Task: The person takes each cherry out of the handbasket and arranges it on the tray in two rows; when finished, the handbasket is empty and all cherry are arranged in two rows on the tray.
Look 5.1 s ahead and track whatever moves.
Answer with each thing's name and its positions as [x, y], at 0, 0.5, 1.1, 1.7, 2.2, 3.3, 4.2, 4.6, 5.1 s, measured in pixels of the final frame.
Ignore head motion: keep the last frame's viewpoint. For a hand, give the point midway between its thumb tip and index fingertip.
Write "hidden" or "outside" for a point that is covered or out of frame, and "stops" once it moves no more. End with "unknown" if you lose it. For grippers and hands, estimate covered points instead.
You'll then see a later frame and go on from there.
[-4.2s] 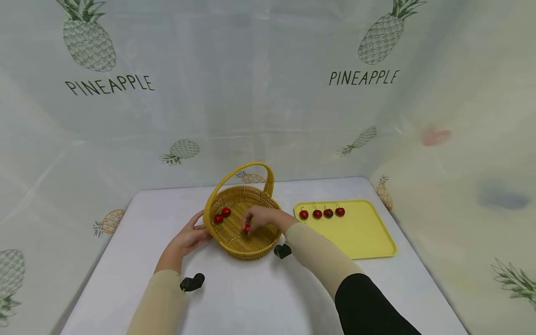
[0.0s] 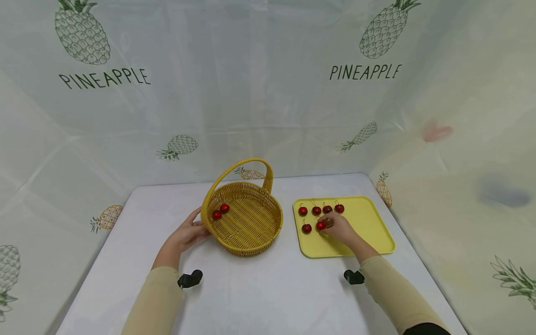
right hand: [323, 230] [322, 229] [322, 230] [318, 220] [293, 215] [244, 215] [230, 213] [228, 211] [223, 213]

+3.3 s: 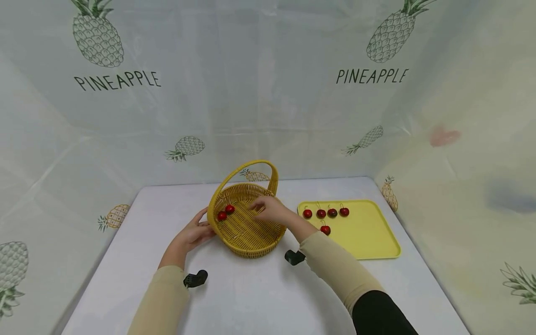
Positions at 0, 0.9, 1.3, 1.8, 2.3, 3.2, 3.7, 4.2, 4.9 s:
red cherry: [229, 209] [229, 209] [229, 209] [229, 209] [230, 209] [234, 216] [238, 216] [247, 218] [260, 217]
right hand: [249, 216] [235, 214] [233, 212] [229, 214] [226, 215] [232, 221] [237, 220] [245, 222] [256, 224]

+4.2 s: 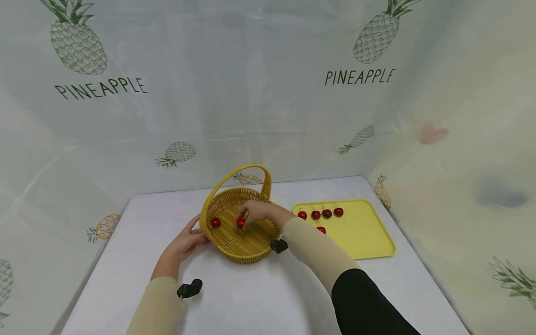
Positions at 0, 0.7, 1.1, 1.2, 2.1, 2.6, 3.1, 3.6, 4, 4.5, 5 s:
red cherry: [240, 222] [253, 222] [264, 221] [267, 221] [294, 221] [308, 225] [322, 227] [331, 229] stops
right hand: [238, 227] [249, 229] [259, 226] [263, 225] [293, 225] [308, 229] [321, 231] [330, 232] stops

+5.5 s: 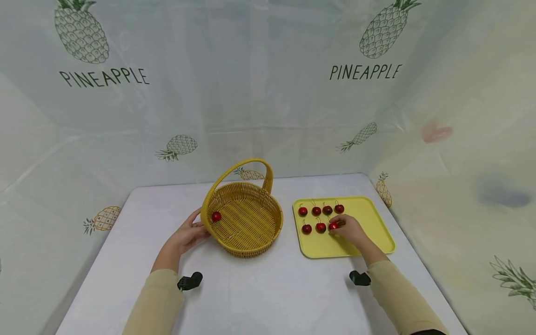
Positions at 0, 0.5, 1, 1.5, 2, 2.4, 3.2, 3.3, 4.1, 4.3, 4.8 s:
right hand: [333, 230] [333, 223] [315, 219] [290, 220] [268, 217] [252, 216] [229, 215] [227, 215] [220, 216] [218, 218] [213, 223]

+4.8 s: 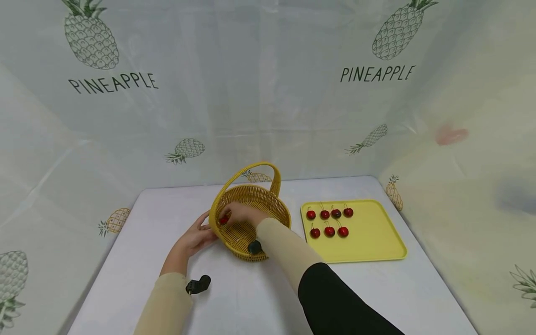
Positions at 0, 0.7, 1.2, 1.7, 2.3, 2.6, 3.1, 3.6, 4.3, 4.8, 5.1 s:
red cherry: [224, 220] [225, 220] [226, 221] [227, 222] [237, 218] [243, 217] [254, 218] [264, 220] [284, 227] [300, 229] [310, 227]
right hand: [221, 226] [221, 228] [226, 226] [228, 225] [236, 220] [241, 220] [252, 222] [263, 225] [284, 234] [298, 236] [308, 235]

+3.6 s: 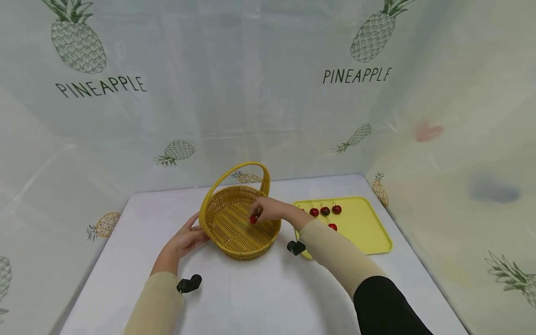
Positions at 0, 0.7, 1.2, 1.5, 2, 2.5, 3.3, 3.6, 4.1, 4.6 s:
red cherry: [254, 219] [273, 225] [288, 226] [298, 224] [311, 226] [324, 225] [342, 222] stops
right hand: [253, 223] [273, 231] [287, 233] [296, 232] [311, 234] [323, 231] [342, 225] [345, 225] stops

